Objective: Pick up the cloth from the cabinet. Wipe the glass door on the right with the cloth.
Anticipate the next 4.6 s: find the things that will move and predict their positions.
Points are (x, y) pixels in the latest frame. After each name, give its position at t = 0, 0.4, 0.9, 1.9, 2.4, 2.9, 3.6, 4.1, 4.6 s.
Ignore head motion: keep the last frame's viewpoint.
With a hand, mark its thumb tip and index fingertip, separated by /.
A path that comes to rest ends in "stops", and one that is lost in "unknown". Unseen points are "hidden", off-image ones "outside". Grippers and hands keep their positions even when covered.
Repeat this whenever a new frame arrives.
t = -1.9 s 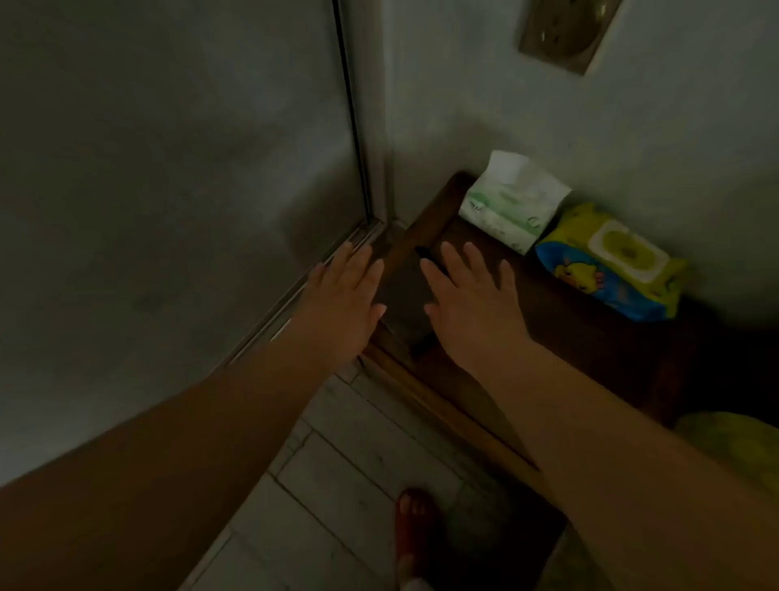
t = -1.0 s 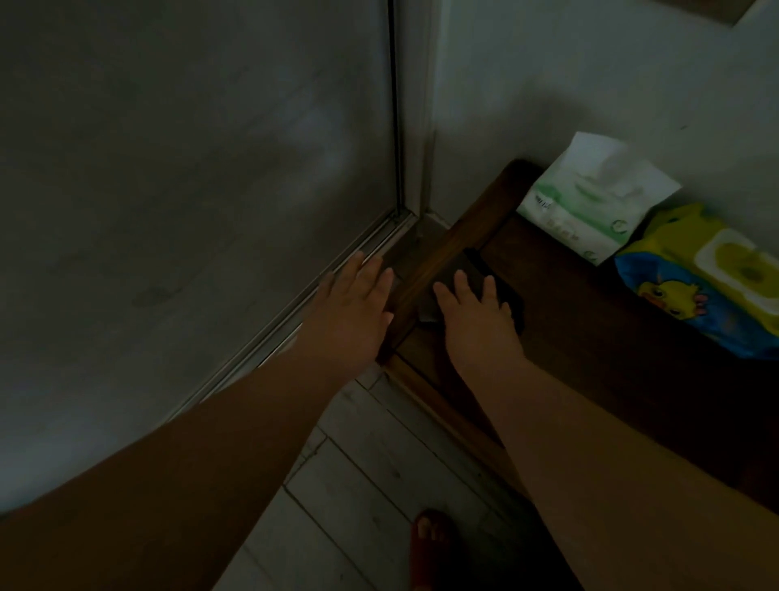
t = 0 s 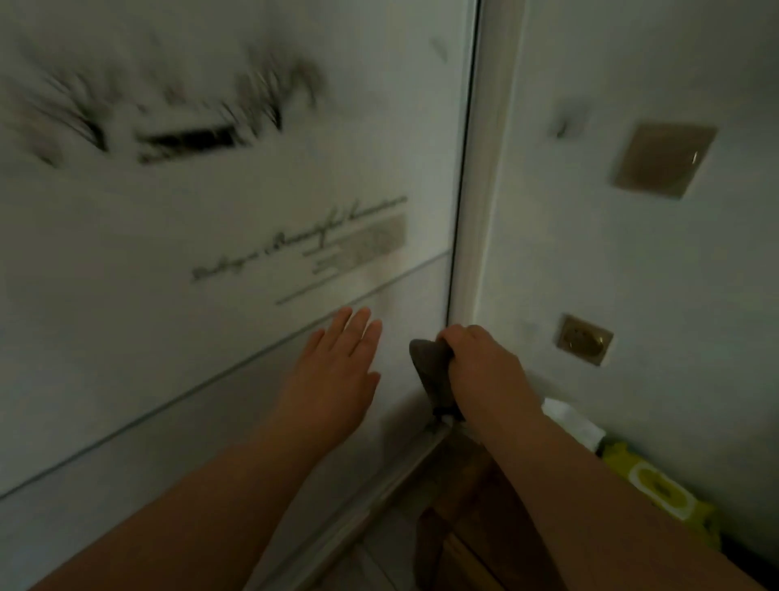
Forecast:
dark gray cloth with black trim: (439, 375) (173, 206) hidden hidden hidden hidden hidden hidden hidden
left hand: (380, 366)/(377, 310) (110, 217)/(67, 82) unknown
right hand: (440, 360)/(438, 341) (250, 167)/(252, 158) outside unknown

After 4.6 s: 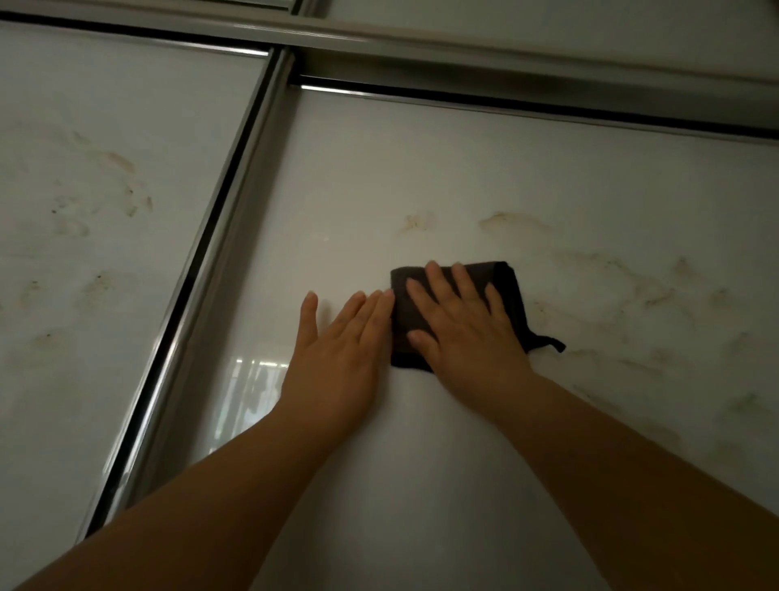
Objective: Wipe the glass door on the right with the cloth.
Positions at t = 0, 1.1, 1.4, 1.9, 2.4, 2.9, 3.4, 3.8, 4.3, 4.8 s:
dark gray cloth with black trim: (455, 316) (529, 265) (513, 304) (515, 355) (480, 366) (538, 341) (523, 306) (430, 230) (456, 289) (492, 326)
left hand: (370, 340)/(382, 294) (355, 368)/(384, 316) (421, 332)/(435, 292) (404, 332)/(430, 279) (397, 337)/(414, 288) (381, 365)/(422, 311) (329, 361)/(381, 312) (343, 301)/(379, 244) (328, 312)/(361, 265) (326, 343)/(354, 301)
right hand: (412, 330)/(414, 277) (484, 258)/(497, 218) (477, 311)/(470, 262) (481, 374)/(464, 321) (431, 382)/(429, 324) (487, 342)/(499, 291) (478, 297)/(495, 253) (385, 229)/(402, 190) (420, 298)/(417, 250) (453, 333)/(454, 283)

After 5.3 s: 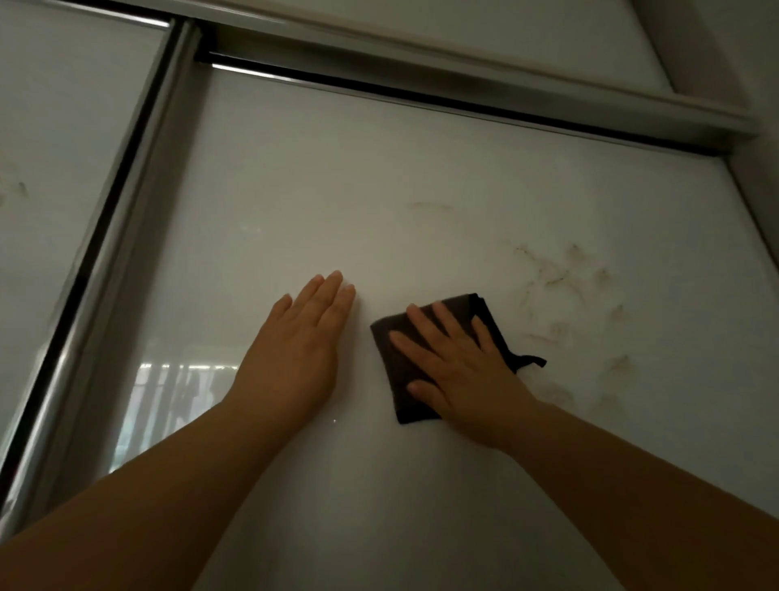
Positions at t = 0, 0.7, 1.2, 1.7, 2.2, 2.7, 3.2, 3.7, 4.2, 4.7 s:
dark gray cloth with black trim: (439, 357) (537, 333) (541, 285) (553, 283) (591, 266) (614, 286) (621, 319) (554, 358) (539, 376) (564, 381)
left hand: (319, 332)/(345, 281) (430, 320)/(444, 278) (427, 325)/(437, 286) (456, 314)/(461, 284) (465, 311)/(468, 283) (480, 314)/(485, 281) (483, 324)/(499, 292) (469, 339)/(483, 303) (468, 359)/(479, 319) (481, 367)/(494, 327)
right hand: (411, 380)/(396, 330) (518, 351)/(496, 304) (510, 290)/(504, 248) (520, 285)/(517, 245) (559, 263)/(559, 230) (583, 287)/(578, 251) (589, 317)/(583, 279) (536, 373)/(516, 329) (499, 397)/(490, 342) (524, 392)/(519, 340)

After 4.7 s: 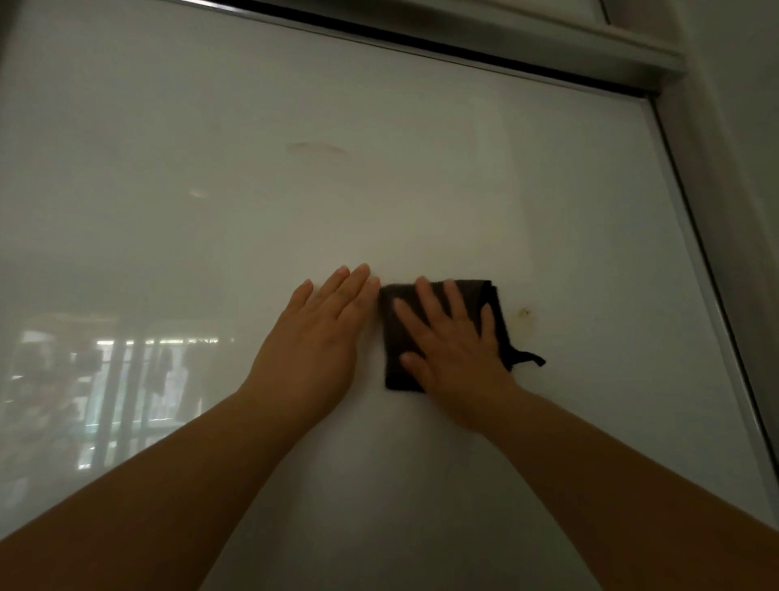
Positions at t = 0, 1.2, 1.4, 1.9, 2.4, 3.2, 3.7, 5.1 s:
dark gray cloth with black trim: (443, 335) (531, 283) (518, 318) (440, 232) (358, 175) (262, 161) (269, 227) (419, 367)
left hand: (341, 324)/(369, 280) (380, 323)/(404, 282) (386, 317)/(408, 277) (333, 306)/(318, 263) (226, 285)/(221, 240) (124, 260)/(125, 210) (127, 298)/(137, 250) (334, 358)/(333, 308)
right hand: (402, 349)/(400, 295) (492, 283)/(496, 240) (491, 337)/(475, 292) (395, 234)/(405, 189) (312, 168)/(324, 125) (213, 160)/(215, 114) (222, 235)/(220, 184) (383, 398)/(367, 343)

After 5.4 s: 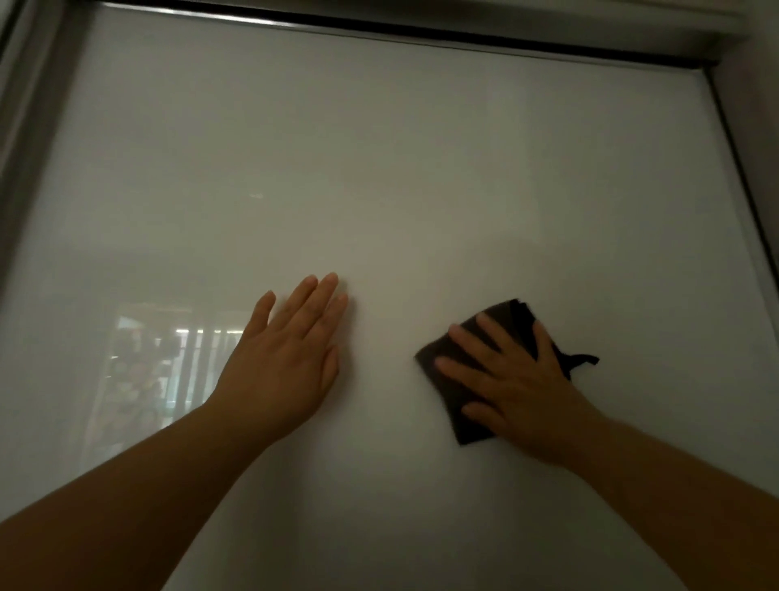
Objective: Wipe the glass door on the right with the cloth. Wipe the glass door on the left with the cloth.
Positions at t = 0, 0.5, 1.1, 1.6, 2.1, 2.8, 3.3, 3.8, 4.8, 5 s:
dark gray cloth with black trim: (489, 369) (508, 346) (352, 249) (222, 276) (201, 272) outside outside outside outside outside
left hand: (333, 345)/(337, 298) (346, 349)/(350, 301) (193, 313)/(208, 265) (91, 320)/(118, 270) (32, 299)/(65, 242) outside outside outside outside outside
right hand: (462, 402)/(440, 356) (479, 372)/(459, 330) (302, 252)/(309, 204) (172, 283)/(177, 228) (176, 285)/(159, 250) outside outside outside outside outside

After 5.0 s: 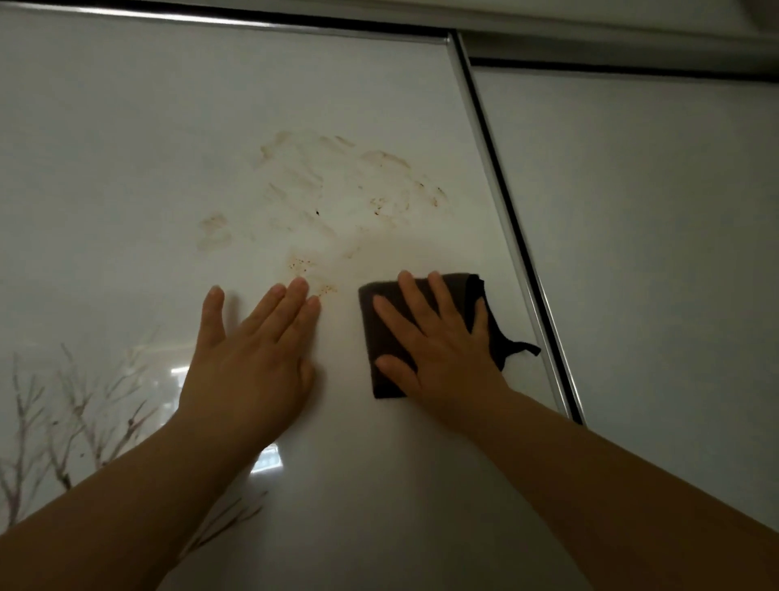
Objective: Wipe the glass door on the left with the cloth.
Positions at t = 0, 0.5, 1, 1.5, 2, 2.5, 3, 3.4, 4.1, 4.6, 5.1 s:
dark gray cloth with black trim: (426, 335) (429, 346) (433, 317) (357, 295) (314, 254) (266, 237) (276, 233) (285, 224) (323, 213) (359, 142) (395, 208)
left hand: (308, 351)/(304, 303) (325, 350)/(307, 302) (314, 374)/(303, 317) (243, 368)/(233, 309) (187, 355)/(186, 306) (140, 345)/(147, 295) (147, 336)/(148, 287) (197, 302)/(192, 247) (248, 263)/(232, 211) (289, 258)/(279, 216) (317, 256)/(304, 213)
right hand: (381, 353)/(381, 294) (374, 366)/(381, 301) (381, 328)/(389, 270) (301, 310)/(305, 249) (263, 267)/(263, 213) (223, 257)/(212, 202) (238, 254)/(225, 198) (249, 241)/(230, 189) (291, 232)/(266, 184) (320, 146)/(311, 108) (361, 222)/(345, 176)

